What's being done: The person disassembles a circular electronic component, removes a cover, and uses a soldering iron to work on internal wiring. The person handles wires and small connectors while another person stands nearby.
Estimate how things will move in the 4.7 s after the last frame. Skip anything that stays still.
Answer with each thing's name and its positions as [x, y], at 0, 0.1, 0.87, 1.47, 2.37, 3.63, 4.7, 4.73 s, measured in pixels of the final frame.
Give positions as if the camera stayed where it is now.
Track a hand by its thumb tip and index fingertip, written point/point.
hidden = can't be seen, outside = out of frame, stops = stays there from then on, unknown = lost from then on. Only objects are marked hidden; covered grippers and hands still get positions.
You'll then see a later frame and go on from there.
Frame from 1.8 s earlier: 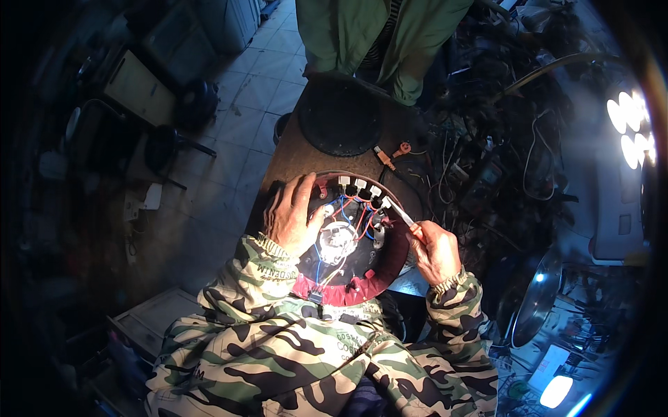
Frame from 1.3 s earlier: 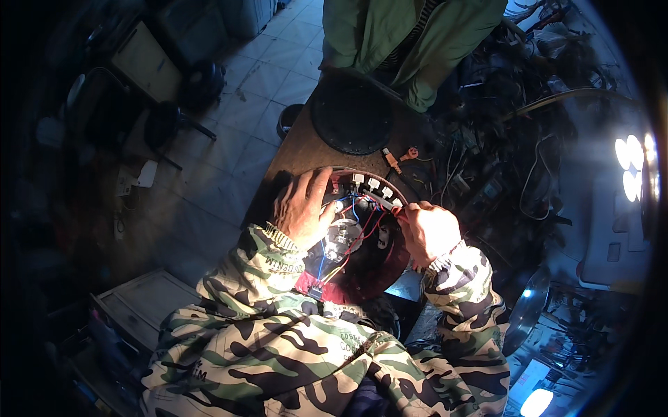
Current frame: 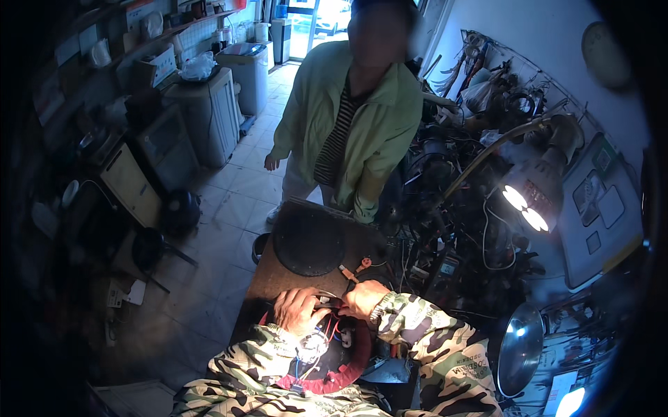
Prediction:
red-handled needle-nose pliers: [342, 306] [343, 308] [357, 304] [349, 307] [351, 312] hidden [372, 311] [373, 310]
left hand: [326, 311]/[316, 305] [330, 313]/[317, 306] [325, 311]/[323, 282] [331, 312]/[325, 292] [329, 317]/[326, 299] [327, 311]/[330, 286] [322, 302]/[320, 282] [321, 302]/[319, 283]
right hand: [344, 314]/[349, 306] [344, 316]/[350, 308] [367, 306]/[368, 301] [356, 311]/[360, 309] [357, 314]/[359, 309] [351, 311]/[352, 309] [379, 315]/[382, 308] [381, 317]/[385, 310]

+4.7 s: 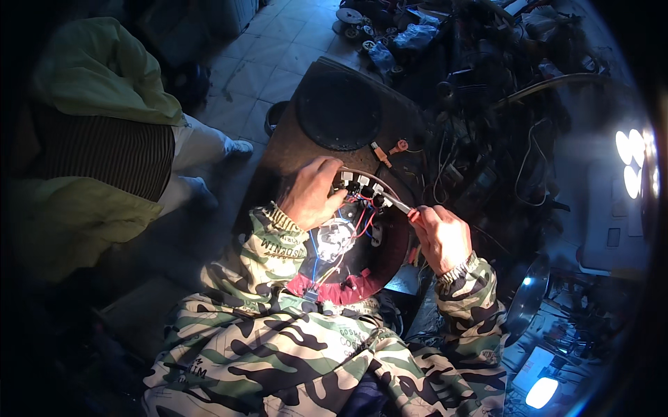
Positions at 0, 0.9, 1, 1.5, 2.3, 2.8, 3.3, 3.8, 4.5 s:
red-handled needle-nose pliers: [411, 213] [370, 208] [363, 209] [362, 202] [366, 202] [368, 219] [361, 211] [352, 212] [371, 195]
left hand: [347, 190]/[348, 163] [337, 182]/[335, 168] [335, 181]/[333, 167] [336, 182]/[335, 167] [338, 178]/[336, 169] [332, 181]/[327, 170] [330, 180]/[327, 169] [330, 185]/[338, 165] [329, 185]/[329, 170]
right hand: [420, 225]/[426, 217] [368, 226]/[369, 203] [367, 230]/[369, 206] [366, 223]/[365, 197] [368, 224]/[368, 194] [367, 239]/[372, 216] [363, 233]/[367, 209] [353, 231]/[361, 208] [372, 211]/[382, 191]

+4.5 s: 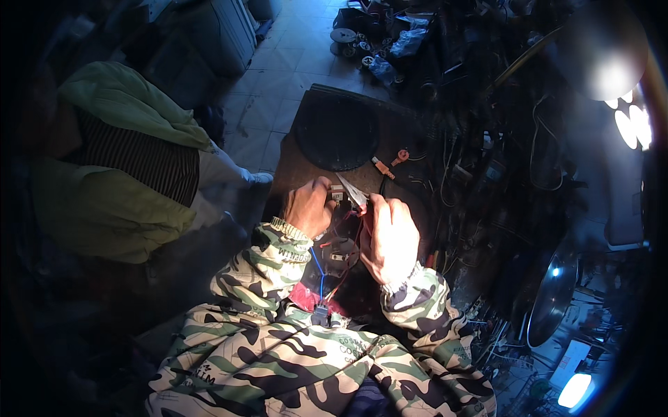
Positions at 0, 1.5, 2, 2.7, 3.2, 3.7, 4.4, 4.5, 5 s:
round red electric cooker body with exposed wiring: [340, 250] [345, 257] [337, 256] [336, 262] [333, 262] [330, 264] [330, 261] [331, 263] [321, 259]
red-handled needle-nose pliers: [363, 203] [349, 189] [336, 187] [331, 187] [333, 187] [327, 189] [340, 192] [341, 192] [351, 183]
left hand: [328, 202]/[325, 188] [319, 206]/[317, 196] [321, 204]/[319, 199] [318, 220]/[318, 209] [323, 217]/[340, 221] [308, 218]/[317, 236] [330, 219]/[327, 238] [332, 225]/[330, 236] [340, 216]/[342, 196]
right hand: [368, 218]/[373, 197] [340, 197]/[342, 190] [343, 200]/[342, 180] [339, 200]/[340, 187] [337, 205]/[339, 189] [333, 203]/[334, 189] [339, 201]/[344, 190] [339, 202]/[344, 192] [356, 202]/[353, 184]

